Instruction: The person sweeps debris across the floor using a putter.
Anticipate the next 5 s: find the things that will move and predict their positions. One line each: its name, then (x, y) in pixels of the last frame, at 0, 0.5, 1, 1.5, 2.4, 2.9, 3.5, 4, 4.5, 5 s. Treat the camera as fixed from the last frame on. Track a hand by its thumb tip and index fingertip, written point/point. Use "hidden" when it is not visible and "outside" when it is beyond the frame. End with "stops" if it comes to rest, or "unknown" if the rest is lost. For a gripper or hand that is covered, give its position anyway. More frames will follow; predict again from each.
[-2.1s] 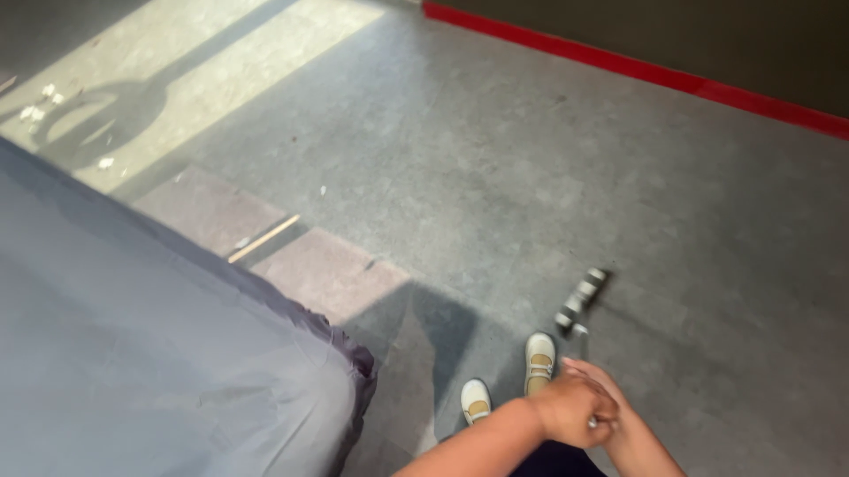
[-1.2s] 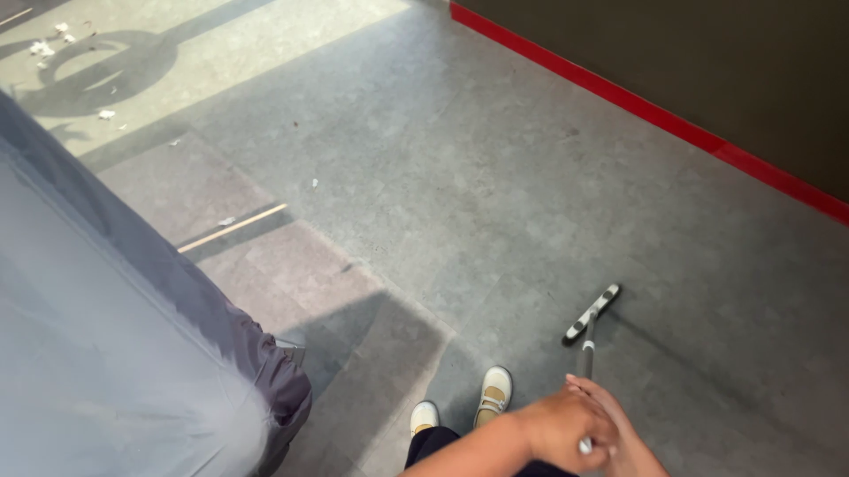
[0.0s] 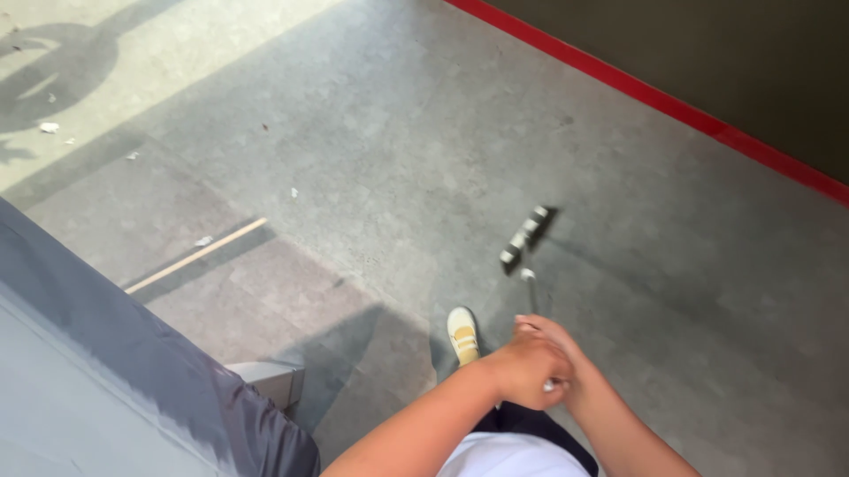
long-handled broom with white head: (528, 274) (512, 214) (547, 197) (596, 113) (584, 70) (584, 60) outside (433, 55) (369, 24) (352, 57)
left hand: (555, 391)/(556, 389) (566, 357)/(570, 349) (567, 267)/(553, 270) (718, 212)/(689, 204) (699, 135)/(683, 141) (622, 82)/(609, 98) (499, 27)/(484, 40) (472, 49)/(452, 74) (447, 52)/(433, 64) (428, 57)/(412, 81)
right hand: (520, 318)/(529, 332) (539, 271)/(529, 277) (531, 229)/(542, 243) (605, 169)/(613, 174) (596, 128)/(612, 136) (581, 106)/(595, 111) (448, 43)/(457, 38) (449, 113)/(465, 114) (409, 79)/(426, 78) (382, 101)/(395, 96)

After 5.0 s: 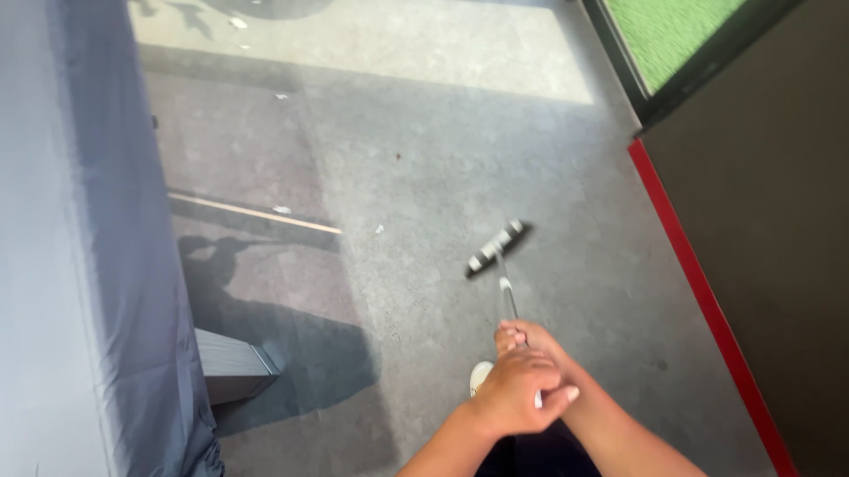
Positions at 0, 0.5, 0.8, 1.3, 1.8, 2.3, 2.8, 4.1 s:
long-handled broom with white head: (505, 284) (476, 290) (435, 391) (454, 252) (393, 428) (396, 248) (325, 454) (313, 310)
small white paper scrap: (379, 229) (379, 229) (379, 229) (379, 229) (379, 229) (343, 214) (410, 146) (410, 146)
left hand: (570, 394)/(538, 397) (618, 425)/(587, 417) (602, 407)/(583, 419) (602, 274)/(589, 289) (536, 378)/(530, 390) (505, 285)/(503, 298) (435, 405)/(438, 415) (414, 295)/(421, 309)
right hand: (502, 322)/(516, 333) (507, 353)/(512, 357) (493, 406)/(495, 406) (514, 269)/(507, 256) (463, 413)/(453, 404) (453, 270)/(450, 254) (401, 429)/(395, 417) (377, 305)/(379, 299)

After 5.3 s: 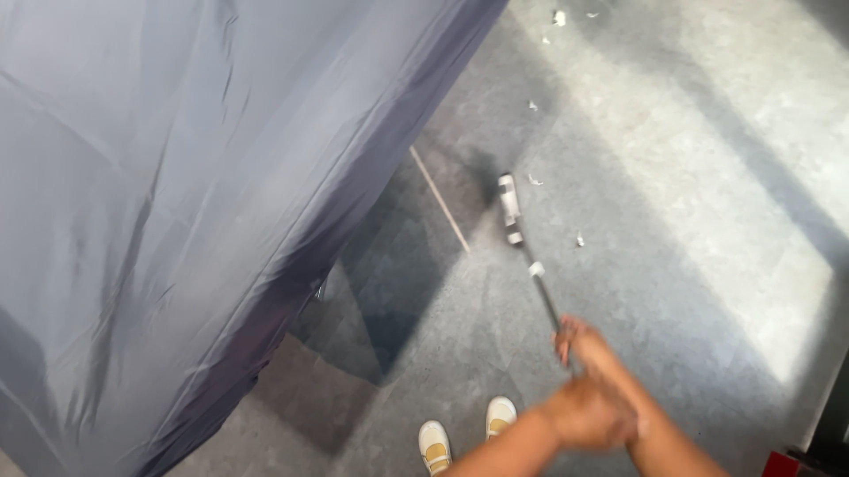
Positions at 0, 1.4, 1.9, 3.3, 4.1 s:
long-handled broom with white head: (536, 269) (573, 382) (618, 319) outside outside
left hand: (640, 430)/(614, 431) outside outside outside outside
right hand: (552, 336)/(553, 320) (611, 444)/(604, 419) (603, 395)/(608, 375) outside outside

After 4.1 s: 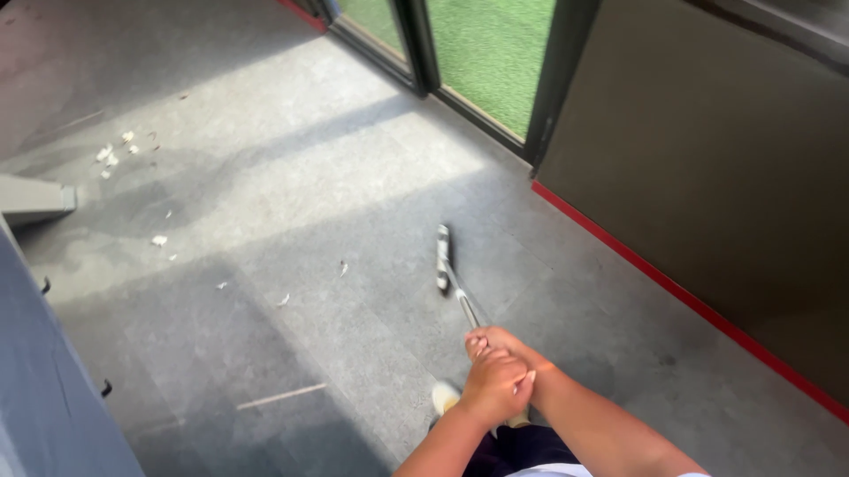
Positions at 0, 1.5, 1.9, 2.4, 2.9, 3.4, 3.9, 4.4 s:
long-handled broom with white head: (460, 294) (437, 229) (399, 215) (420, 155) (376, 165) (434, 132) (332, 139) (385, 144)
left hand: (534, 378)/(518, 390) (463, 319)/(449, 327) (428, 268)/(418, 276) (469, 210)/(459, 221) (444, 189)/(439, 197) (454, 166)/(438, 179) (395, 168)/(389, 176) (388, 166)/(376, 177)
right hand: (472, 334)/(486, 341) (450, 268)/(454, 274) (414, 259)/(425, 259) (439, 200)/(452, 200) (408, 207)/(419, 202) (444, 172)/(451, 173) (362, 175)/(373, 171) (400, 181)/(404, 181)

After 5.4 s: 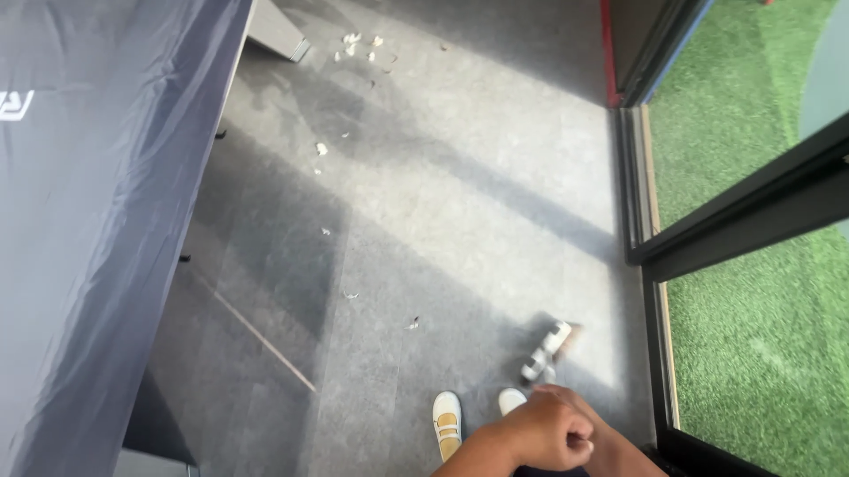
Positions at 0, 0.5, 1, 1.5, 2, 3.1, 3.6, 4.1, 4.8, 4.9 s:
long-handled broom with white head: (549, 372) (457, 303) (399, 463) (419, 309) (378, 459) (283, 455) (339, 303) (278, 418) (305, 286) (282, 318)
left hand: (582, 451)/(560, 450) (548, 414)/(540, 423) (508, 425)/(504, 426) (504, 354)/(501, 366) (484, 416)/(484, 433) (375, 415)/(376, 431) (389, 362)/(385, 382) (358, 380)/(359, 398) (382, 302)/(385, 323) (372, 304)/(374, 324)
right hand: (543, 397)/(539, 396) (480, 362)/(487, 363) (442, 442)/(444, 448) (462, 337)/(462, 332) (437, 442)/(434, 435) (349, 439)/(354, 429) (383, 337)/(386, 330) (341, 408)/(345, 401) (368, 318)/(370, 307) (354, 335)/(356, 326)

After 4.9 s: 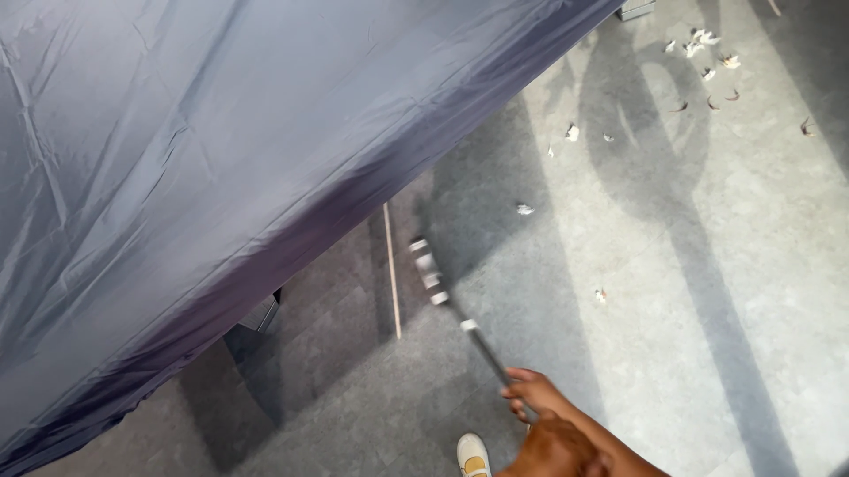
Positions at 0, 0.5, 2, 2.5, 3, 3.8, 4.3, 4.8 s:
long-handled broom with white head: (468, 325) (541, 284) (459, 252) (549, 195) (516, 274) (631, 271) (682, 439) (681, 459)
left hand: (605, 458)/(583, 468) (655, 384)/(624, 395) (568, 346)/(558, 349) (605, 276)/(587, 280) (608, 409)/(596, 406) (628, 425)/(600, 395) outside outside/(611, 453)
right hand: (508, 389)/(508, 370) (571, 329)/(571, 320) (495, 309)/(497, 299) (561, 248)/(566, 243) (545, 339)/(546, 335) (604, 324)/(597, 330) (636, 462)/(629, 439) (629, 430)/(621, 429)

